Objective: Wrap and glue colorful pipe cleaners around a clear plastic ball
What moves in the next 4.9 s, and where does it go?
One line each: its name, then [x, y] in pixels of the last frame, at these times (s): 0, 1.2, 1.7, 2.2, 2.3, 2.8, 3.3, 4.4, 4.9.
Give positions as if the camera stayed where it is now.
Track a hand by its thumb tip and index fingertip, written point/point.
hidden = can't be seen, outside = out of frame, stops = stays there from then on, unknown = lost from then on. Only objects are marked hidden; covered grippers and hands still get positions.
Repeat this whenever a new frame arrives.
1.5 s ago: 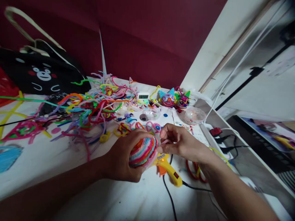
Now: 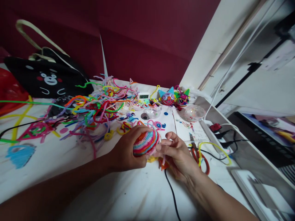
ball wrapped in colorful pipe cleaners: [146, 144] [144, 142] [144, 143] [144, 144] [144, 144] [142, 140] [143, 141] [137, 141] [133, 140]
yellow hot glue gun: [159, 161] [159, 161] [159, 161] [159, 161] [159, 161] [159, 161] [159, 161] [161, 157] [176, 144]
light pink pipe cleaner: [159, 151] [154, 148] [155, 148] [155, 148] [155, 148] [156, 147] [158, 145] [157, 137] [155, 135]
left hand: [144, 152]/[153, 132] [142, 152]/[152, 133] [143, 153]/[154, 135] [142, 155]/[153, 136] [142, 155]/[154, 136] [141, 151]/[152, 133] [141, 153]/[153, 133] [140, 158]/[142, 128] [139, 155]/[138, 130]
right hand: [157, 147]/[168, 138] [159, 145]/[160, 152] [162, 146]/[161, 152] [163, 146]/[160, 148] [163, 145]/[160, 148] [167, 145]/[164, 148] [168, 143]/[165, 146] [174, 167]/[170, 164] [182, 160]/[179, 148]

